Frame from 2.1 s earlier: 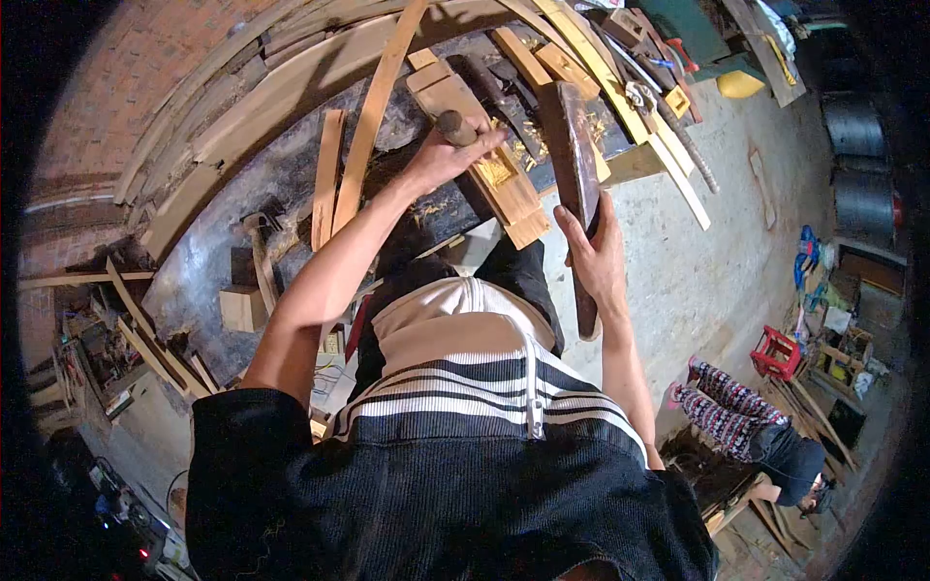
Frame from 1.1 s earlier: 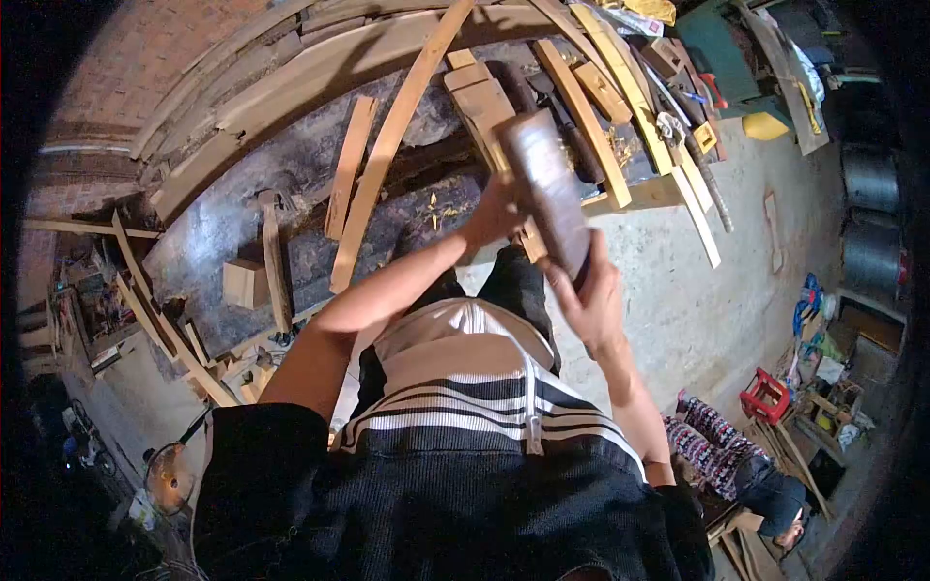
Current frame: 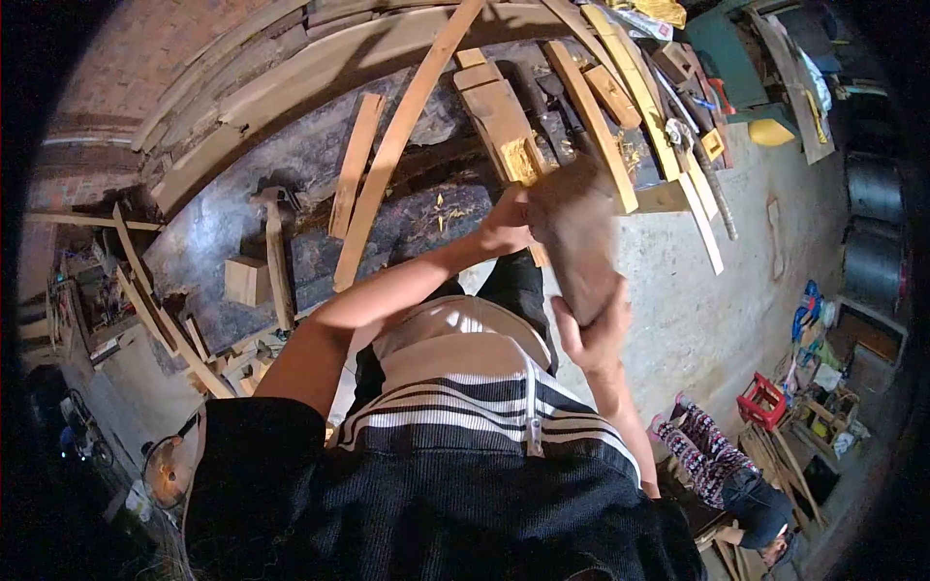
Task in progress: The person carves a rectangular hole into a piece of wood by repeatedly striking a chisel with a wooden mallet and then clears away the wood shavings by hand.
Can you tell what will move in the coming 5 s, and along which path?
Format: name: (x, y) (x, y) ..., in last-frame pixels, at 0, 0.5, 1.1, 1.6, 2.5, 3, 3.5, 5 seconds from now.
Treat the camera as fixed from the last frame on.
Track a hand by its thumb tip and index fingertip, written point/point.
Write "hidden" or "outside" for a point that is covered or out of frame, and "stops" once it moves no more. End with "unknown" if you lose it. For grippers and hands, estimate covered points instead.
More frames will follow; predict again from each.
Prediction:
dark wooden mallet: (577, 240) (632, 212) (645, 215) (567, 201) (583, 217) (619, 210) (629, 221) (612, 219)
wood-handled chisel: (528, 173) (522, 144) (543, 205) (536, 217) (544, 209) (524, 162) (534, 169) (536, 179)
left hand: (563, 233)/(568, 212) (560, 154)/(545, 165) (564, 210)/(547, 206) (556, 223)/(559, 208) (570, 230)/(565, 214) (556, 172)/(544, 174) (569, 180)/(558, 177) (564, 191)/(545, 191)
right hand: (554, 298)/(595, 262) (600, 253)/(618, 242) (584, 280)/(624, 252) (552, 264)/(583, 253) (567, 286)/(595, 258) (588, 254)/(608, 251) (606, 260)/(616, 250) (580, 275)/(606, 273)

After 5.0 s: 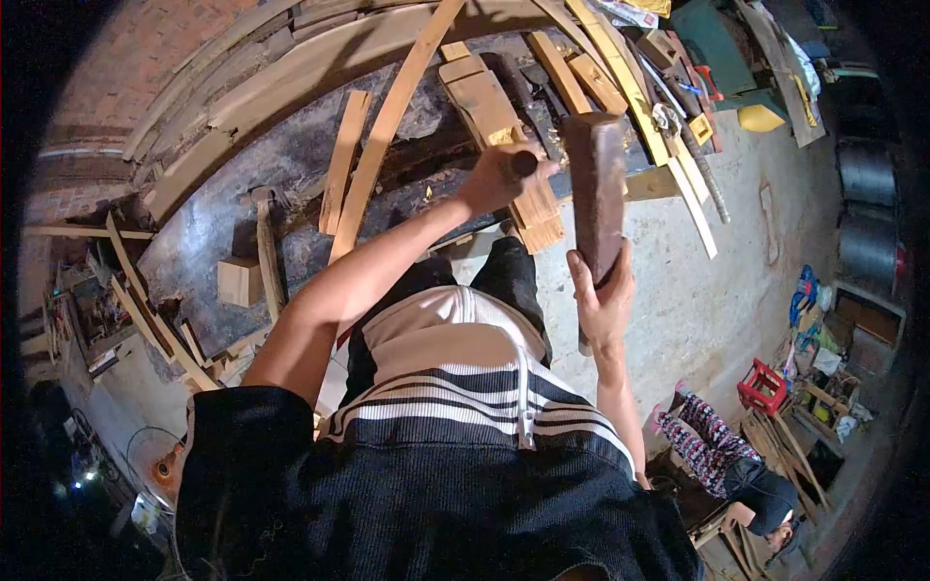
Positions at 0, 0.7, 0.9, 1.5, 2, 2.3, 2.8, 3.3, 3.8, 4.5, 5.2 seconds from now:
dark wooden mallet: (599, 199) (552, 202) (583, 201) (621, 183) (524, 188) (590, 182) (633, 187) (550, 180) (599, 191) (522, 192) (603, 181)
wood-handled chisel: (522, 164) (513, 214) (486, 137) (521, 173) (504, 145) (494, 130) (525, 190) (516, 181) (508, 149) (504, 139) (499, 127)
left hand: (551, 175)/(532, 176) (531, 207)/(535, 193) (527, 143)/(514, 153) (552, 183)/(534, 181) (539, 196)/(533, 187) (531, 134)/(519, 144) (552, 195)/(539, 192) (537, 181)/(537, 172) (543, 160)/(536, 163) (533, 205)/(536, 190) (541, 139)/(520, 147)
right hand: (570, 256)/(597, 253) (540, 260)/(573, 238) (560, 257)/(591, 249) (573, 257)/(612, 237) (526, 250)/(561, 230) (567, 235)/(590, 224) (572, 265)/(615, 241) (542, 246)/(576, 225) (578, 238)/(597, 239) (533, 256)/(567, 224) (575, 228)/(604, 217)

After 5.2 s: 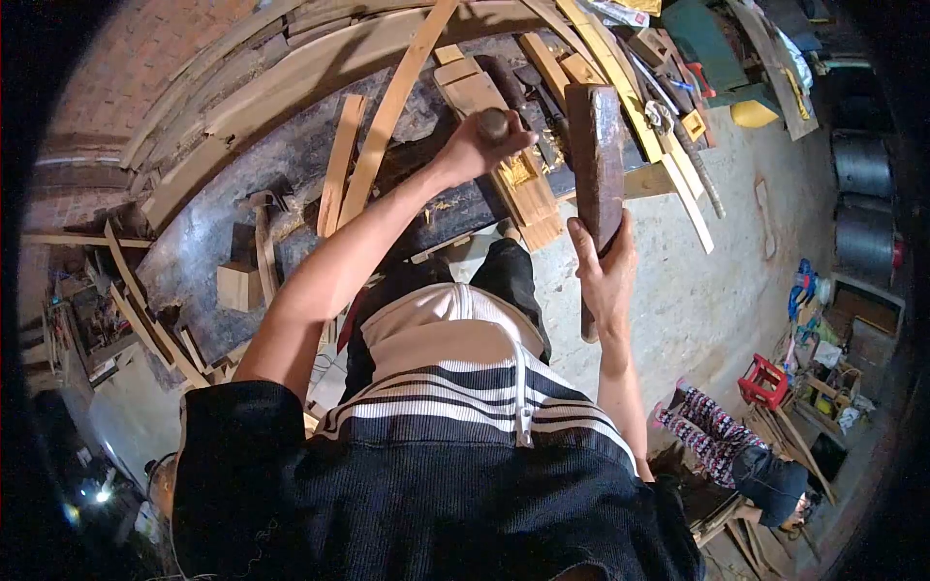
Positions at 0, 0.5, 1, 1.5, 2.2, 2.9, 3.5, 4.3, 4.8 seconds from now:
dark wooden mallet: (597, 176) (534, 175) (565, 167) (582, 193) (545, 183) (600, 159) (571, 157) (542, 166) (594, 172)
wood-handled chisel: (494, 126) (491, 124) (488, 121) (520, 149) (514, 148) (508, 146) (507, 135) stops
left hand: (535, 137)/(515, 145) (536, 189)/(537, 169) (521, 124)/(508, 132) (549, 159)/(529, 161) (541, 198)/(543, 188) (542, 159)/(526, 162) (534, 142)/(521, 148) (541, 183)/(551, 171) (541, 138)/(529, 140)
right hand: (571, 222)/(599, 211) (538, 242)/(574, 215) (546, 230)/(580, 220) (564, 248)/(588, 246) (541, 245)/(575, 226) (566, 235)/(606, 216) (556, 212)/(587, 203) (543, 233)/(576, 205) (569, 224)/(592, 219)

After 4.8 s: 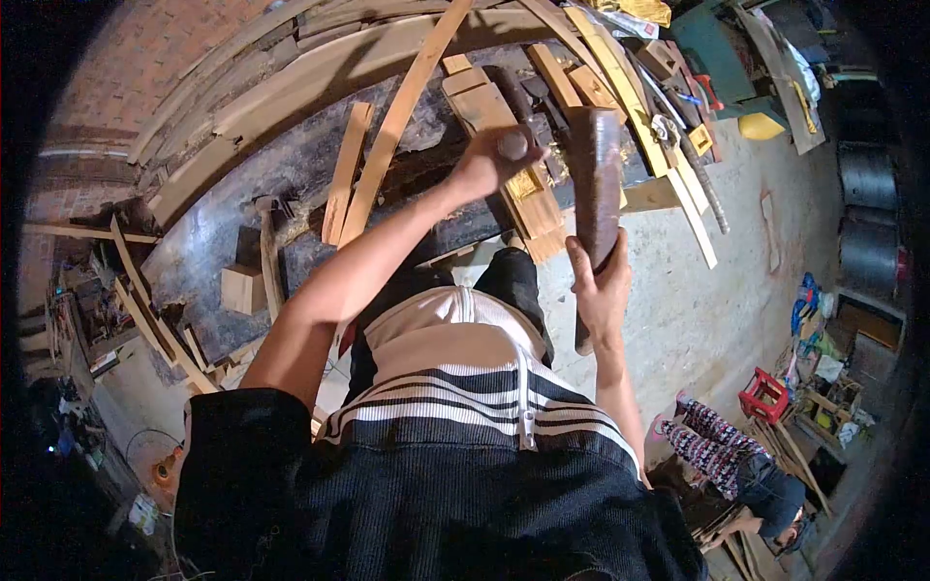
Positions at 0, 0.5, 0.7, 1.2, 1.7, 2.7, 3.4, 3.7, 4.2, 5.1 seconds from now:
dark wooden mallet: (597, 190) (600, 201) (623, 199) (558, 209) (635, 200) (577, 215) (617, 196) (574, 190) (591, 199) (577, 202)
wood-handled chisel: (513, 147) (530, 177) (535, 193) (534, 176) (533, 163) hidden (548, 176) (542, 181) (532, 189) (543, 202)
left hand: (546, 154)/(533, 156) (556, 189)/(543, 188) (562, 205)/(543, 202) (561, 216)/(564, 205) (561, 174)/(549, 167) (561, 226)/(564, 221) (568, 189)/(558, 181) (562, 206)/(572, 193) (547, 183)/(544, 186) (554, 208)/(560, 201)
right hand: (570, 242)/(594, 237) (575, 253)/(598, 249) (572, 274)/(612, 247) (551, 272)/(581, 244) (598, 245)/(614, 241) (560, 273)/(592, 253) (581, 263)/(612, 252) (567, 259)/(597, 239) (570, 254)/(596, 249) (565, 263)/(595, 247)

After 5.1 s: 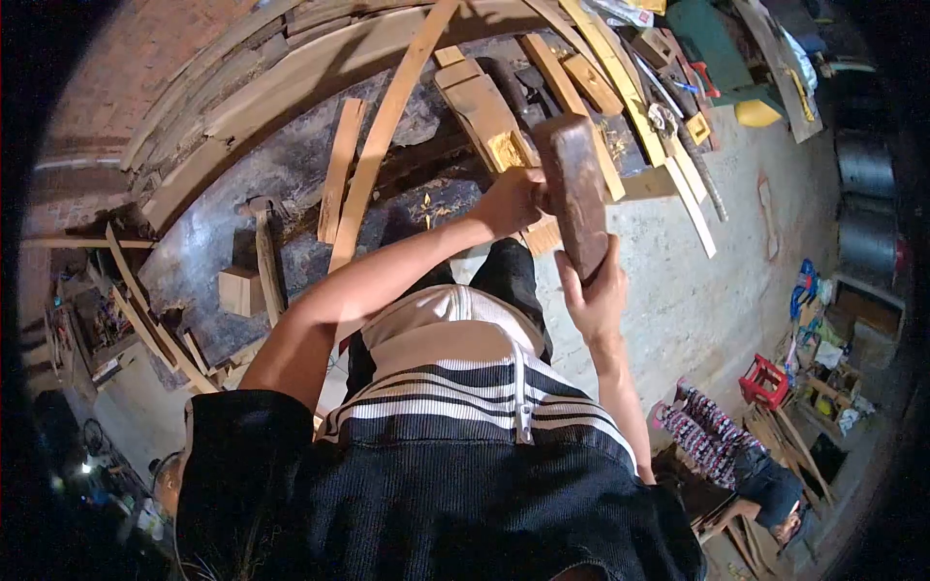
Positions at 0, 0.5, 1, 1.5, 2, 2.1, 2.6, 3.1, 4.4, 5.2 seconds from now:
dark wooden mallet: (575, 196) (590, 199) (601, 200) (593, 187) (603, 185) (607, 185) (560, 181) (572, 195) (583, 185) (578, 184)
wood-handled chisel: (541, 196) (547, 180) (531, 153) (539, 180) (492, 115) (499, 116) (528, 185) (500, 200) (504, 139) (531, 177)
left hand: (552, 202)/(558, 195) (568, 195)/(559, 193) (558, 175)/(543, 171) (545, 199)/(558, 183) (541, 130)/(522, 134) (543, 129)/(523, 139) (549, 196)/(544, 186) (534, 199)/(517, 199) (535, 150)/(522, 153) (539, 190)/(550, 180)
right hand: (564, 258)/(594, 241) (567, 259)/(596, 246) (573, 260)/(598, 252) (557, 255)/(590, 231) (578, 239)/(601, 236) (580, 238)/(602, 237) (555, 251)/(588, 229) (558, 251)/(583, 249) (564, 239)/(592, 233) (553, 255)/(590, 230)

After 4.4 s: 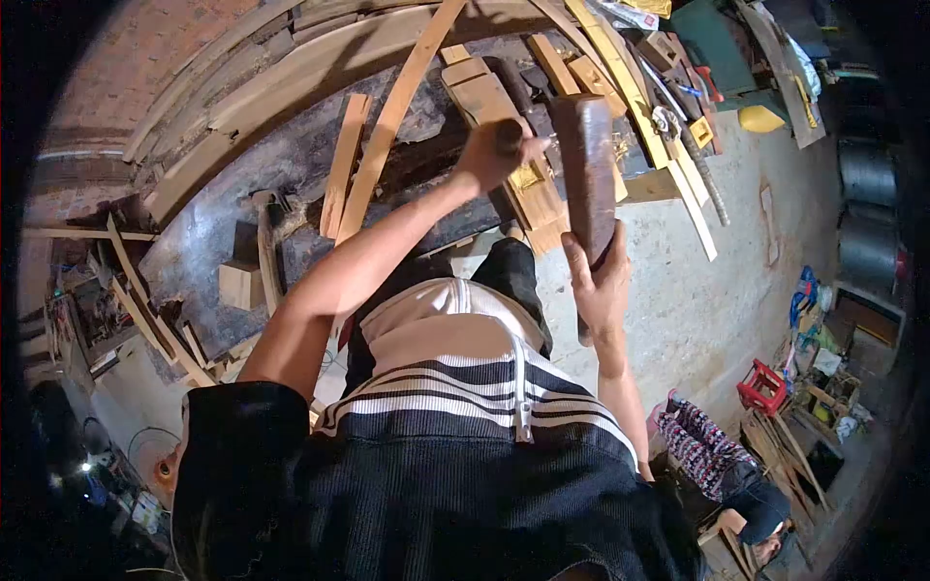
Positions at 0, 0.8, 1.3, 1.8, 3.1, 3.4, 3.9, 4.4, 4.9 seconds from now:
dark wooden mallet: (587, 183) (582, 182) (611, 184) (565, 189) (653, 189) (619, 197) (572, 207) (615, 214) (637, 190)
wood-handled chisel: (509, 137) (534, 175) (512, 121) hidden (549, 177) (544, 206) (540, 172) (535, 140) (543, 159)
left hand: (539, 148)/(526, 151) (543, 188)/(554, 178) (548, 138)/(530, 143) (553, 198)/(567, 185) (569, 188)/(552, 183) (566, 207)/(540, 198) (557, 222)/(569, 213) (563, 159)/(539, 162) (567, 175)/(550, 172)
right hand: (567, 237)/(594, 231) (556, 252)/(592, 228) (584, 230)/(603, 230) (559, 256)/(591, 233) (590, 255)/(621, 238) (585, 262)/(614, 246) (557, 273)/(590, 253) (586, 264)/(606, 259) (587, 261)/(616, 246)

